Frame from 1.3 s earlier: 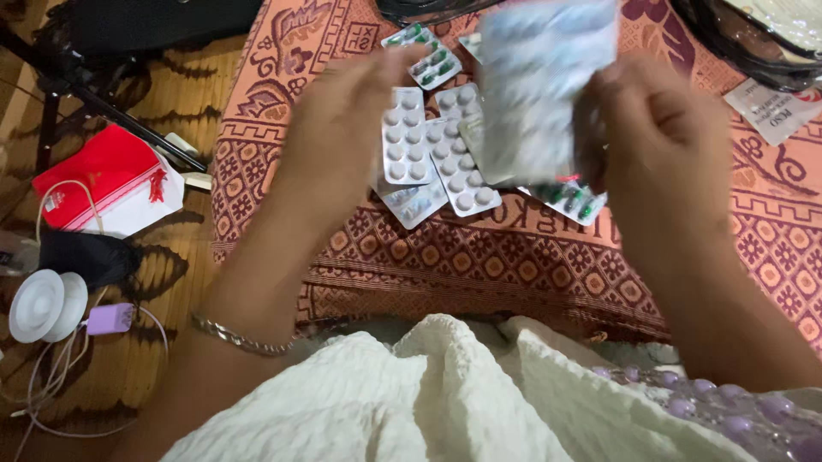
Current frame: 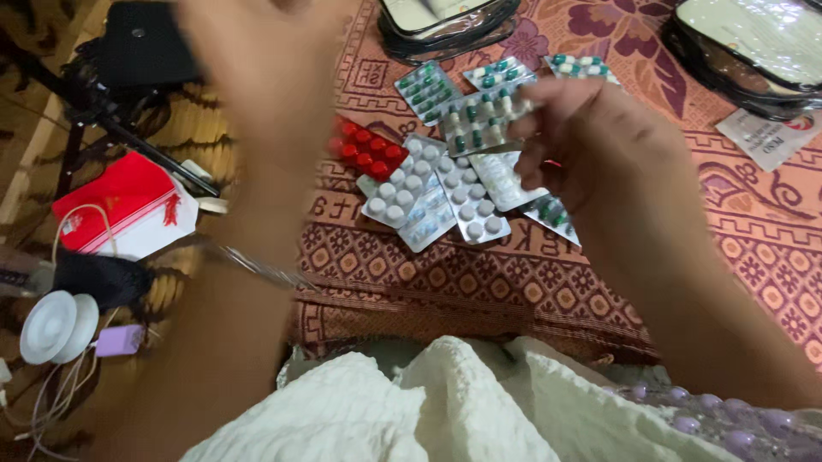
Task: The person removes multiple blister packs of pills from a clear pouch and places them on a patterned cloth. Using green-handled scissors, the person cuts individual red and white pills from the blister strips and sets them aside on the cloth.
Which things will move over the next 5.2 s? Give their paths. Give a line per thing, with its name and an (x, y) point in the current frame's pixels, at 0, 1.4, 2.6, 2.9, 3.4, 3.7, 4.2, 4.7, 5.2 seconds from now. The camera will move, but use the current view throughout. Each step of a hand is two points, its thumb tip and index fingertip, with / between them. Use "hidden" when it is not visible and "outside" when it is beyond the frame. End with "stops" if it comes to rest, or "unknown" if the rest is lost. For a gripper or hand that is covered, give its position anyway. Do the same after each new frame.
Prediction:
green-handled scissors: hidden (591, 132) (533, 180) (531, 180) (528, 181) (529, 182) (525, 188) (526, 189) (524, 181)
red blister strip: (369, 148) (392, 78) (479, 107) (482, 112) (480, 114) (478, 116) (474, 117) (479, 126) (475, 130)
right hand: (564, 111)/(526, 113) (582, 142)/(549, 155) (524, 196)/(501, 218) (522, 197)/(501, 221) (523, 193)/(500, 220) (516, 201)/(509, 234) (506, 211)/(520, 247) (503, 213)/(521, 250) (502, 199)/(506, 226)

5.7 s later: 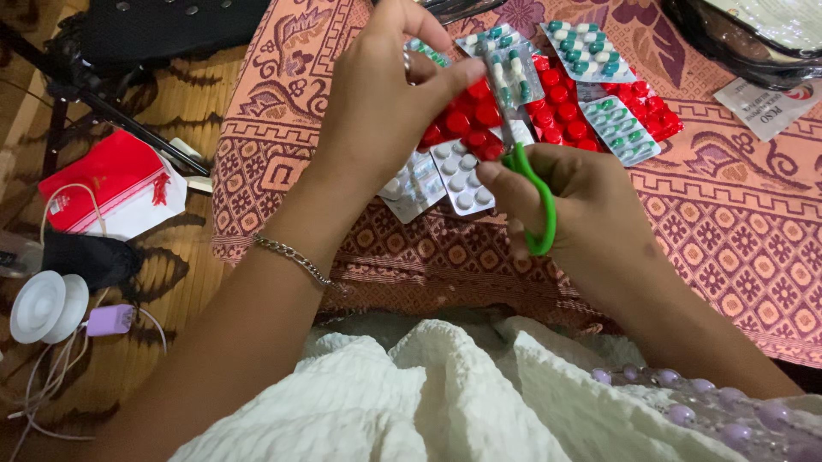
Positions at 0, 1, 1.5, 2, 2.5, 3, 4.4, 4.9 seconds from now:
green-handled scissors: (515, 153) (487, 183) (492, 185) (497, 183) (503, 178) (502, 177) (581, 63) (512, 183)
red blister strip: (459, 115) (441, 98) (444, 101) (451, 108) (465, 123) (467, 130) (481, 108) (418, 37)
left hand: (471, 66)/(436, 48) (410, 47)/(404, 8) (416, 49)/(407, 6) (430, 58)/(417, 10) (447, 69)/(434, 19) (456, 76)/(442, 23) (457, 81)/(465, 89) (384, 36)/(405, 48)
right hand: (491, 173)/(494, 200) (461, 201)/(465, 231) (466, 207)/(491, 249) (471, 202)/(483, 243) (476, 196)/(483, 234) (475, 192)/(481, 231) (537, 89)/(540, 75) (503, 212)/(510, 234)

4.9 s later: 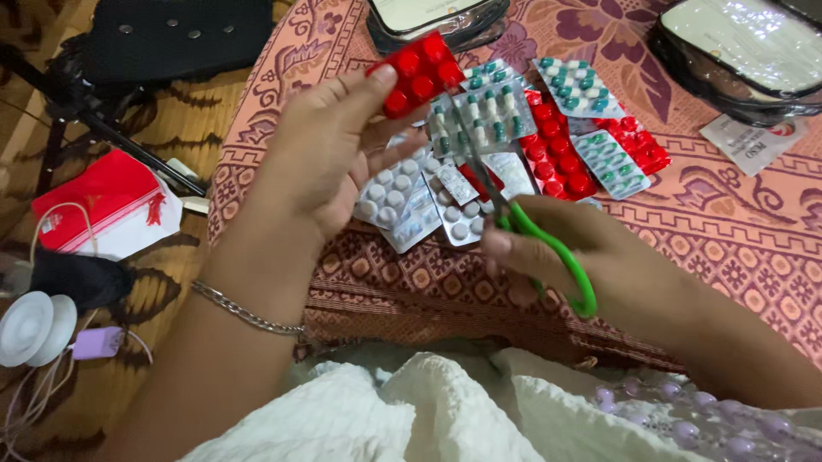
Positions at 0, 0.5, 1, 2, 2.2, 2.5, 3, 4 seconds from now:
green-handled scissors: (505, 210) (490, 166) (498, 165) (506, 166) (503, 168) (508, 165) (506, 169) (497, 193)
red blister strip: (415, 74) (425, 85) (440, 89) (453, 95) (453, 92) (465, 105) (465, 105) (427, 65)
left hand: (384, 74)/(403, 83) (397, 79)/(411, 90) (414, 80)/(431, 90) (423, 86)/(444, 97) (425, 86)/(446, 96) (437, 98)/(453, 112) (438, 98)/(458, 111) (410, 59)/(412, 68)
right hand: (497, 239)/(504, 259) (471, 177)/(470, 219) (477, 176)/(478, 220) (481, 181)/(493, 223) (477, 187)/(497, 224) (483, 179)/(497, 220) (476, 193)/(496, 226) (472, 209)/(489, 248)

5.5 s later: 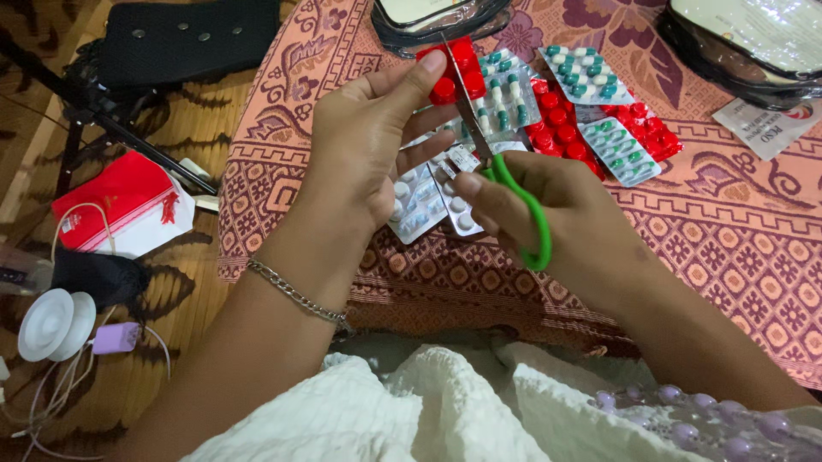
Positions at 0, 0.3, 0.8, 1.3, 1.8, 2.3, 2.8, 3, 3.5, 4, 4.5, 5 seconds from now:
green-handled scissors: (493, 162) (496, 158) (500, 153) (498, 153) (486, 158) (617, 125) (498, 124) (502, 113) (637, 125) (609, 145) (663, 134) (663, 134)
red blister strip: (450, 71) (463, 77) (476, 90) (478, 96) (459, 107) (366, 119) hidden hidden hidden hidden hidden hidden
small red blister piece: (478, 166) (478, 166) (478, 166) (478, 166) (478, 166) (478, 166) (478, 166) (478, 166) (478, 166) (478, 166) (472, 170) (473, 107)
small red foil-backed blister piece: (455, 174) (455, 174) (455, 174) (455, 174) (455, 174) (455, 174) (455, 174) (455, 174) (455, 174) (455, 174) (435, 172) (409, 106)
left hand: (436, 66)/(435, 75) (448, 73)/(446, 84) (456, 81)/(460, 93) (460, 82)/(462, 95) (451, 94)/(452, 104) (365, 107)/(375, 101) (451, 172)/(410, 139) (442, 166)/(407, 132) (394, 75)/(388, 100) (428, 107)/(443, 95) (456, 184)/(448, 154) (409, 94)/(417, 134)
right hand: (463, 182)/(481, 219) (466, 177)/(483, 215) (471, 163)/(485, 210) (469, 165)/(482, 206) (466, 170)/(474, 210) (582, 171)/(587, 168) (494, 153)/(513, 117) (486, 159)/(528, 128) (627, 157)/(676, 88) (624, 157)/(624, 156) (489, 191)/(492, 150) (516, 118)/(511, 93)

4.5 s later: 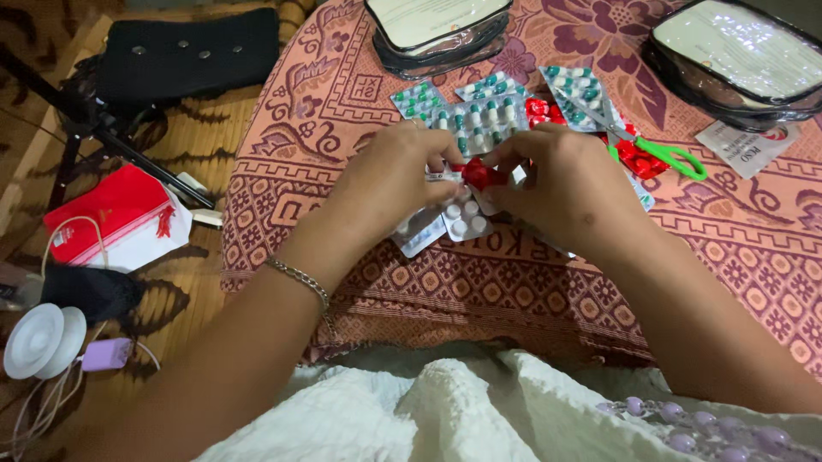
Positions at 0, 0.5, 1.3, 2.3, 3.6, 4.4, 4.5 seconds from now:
red blister strip: (543, 115) (543, 115) (543, 115) (541, 136) (373, 165) (299, 94) (314, 95)
small red blister piece: (483, 175) (494, 114) hidden hidden hidden hidden hidden
small red foil-backed blister piece: (450, 176) (434, 113) hidden hidden hidden hidden hidden
white round-tablet blister pack: (403, 185) (403, 185) (403, 185) (403, 185) (403, 185) (479, 163) (466, 166)
white round-tablet blister pack: (462, 212) (462, 212) (462, 212) (462, 212) (462, 212) (531, 205) (515, 207)
silver blister pack with blue print: (420, 231) (420, 231) (420, 231) (420, 231) (420, 231) (439, 184) (406, 182)
green capsule blister pack: (549, 219) (549, 219) (549, 219) (549, 219) (549, 219) (563, 239) (565, 244)
left hand: (459, 193)/(451, 165) (418, 108)/(423, 145) (338, 105)/(329, 125) (379, 83)/(390, 69) (377, 153)/(387, 141) (320, 103)/(303, 108) (339, 114)/(321, 100)
right hand: (491, 201)/(493, 162) (518, 131)/(513, 109) (498, 109)/(487, 116) (526, 171)/(567, 123) (427, 134)/(424, 94) (390, 104)/(364, 92) (385, 119)/(353, 104)

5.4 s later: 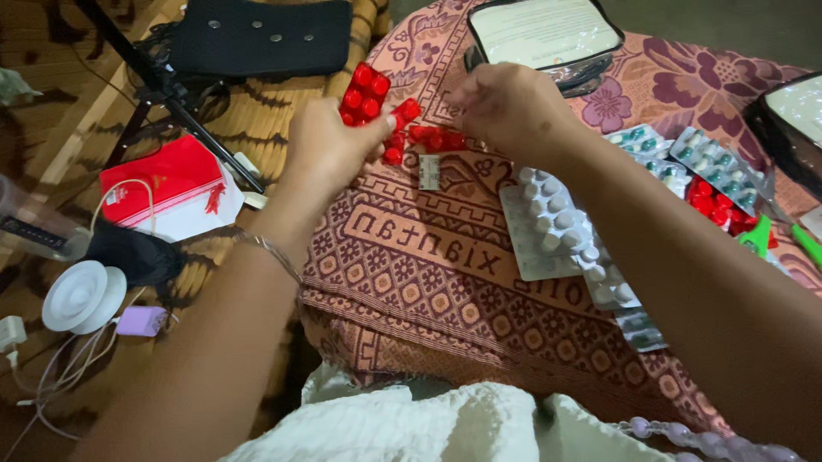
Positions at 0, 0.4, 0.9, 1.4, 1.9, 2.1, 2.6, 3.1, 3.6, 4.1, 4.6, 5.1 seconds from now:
green-handled scissors: (777, 219) (777, 219) (777, 219) (777, 219) (777, 219) (777, 219) outside (817, 258) (821, 250) outside outside outside
red blister strip: (362, 103) (387, 92) (373, 137) (478, 153) (563, 151) (612, 146) (595, 124) (567, 96) (582, 137) (608, 144) (586, 123) (550, 88)
left hand: (389, 121)/(379, 131) (404, 112)/(391, 113) (390, 156)/(371, 155) (478, 132)/(493, 134) (581, 140)/(581, 132) (620, 164)/(613, 134) (599, 141)/(573, 117) (559, 92)/(549, 93) (566, 129)/(552, 137) (589, 137)/(583, 145) (578, 131)/(558, 149) (573, 74)/(556, 65)
right hand: (458, 126)/(456, 105) (460, 149)/(463, 130) (449, 169)/(457, 160) (598, 219)/(588, 204) (739, 231)/(793, 212) (766, 260)/(805, 238) (766, 275)/(815, 239) (783, 285)/outside (793, 266)/(820, 234) (803, 293)/outside outside/(809, 247) (669, 285)/(665, 251)

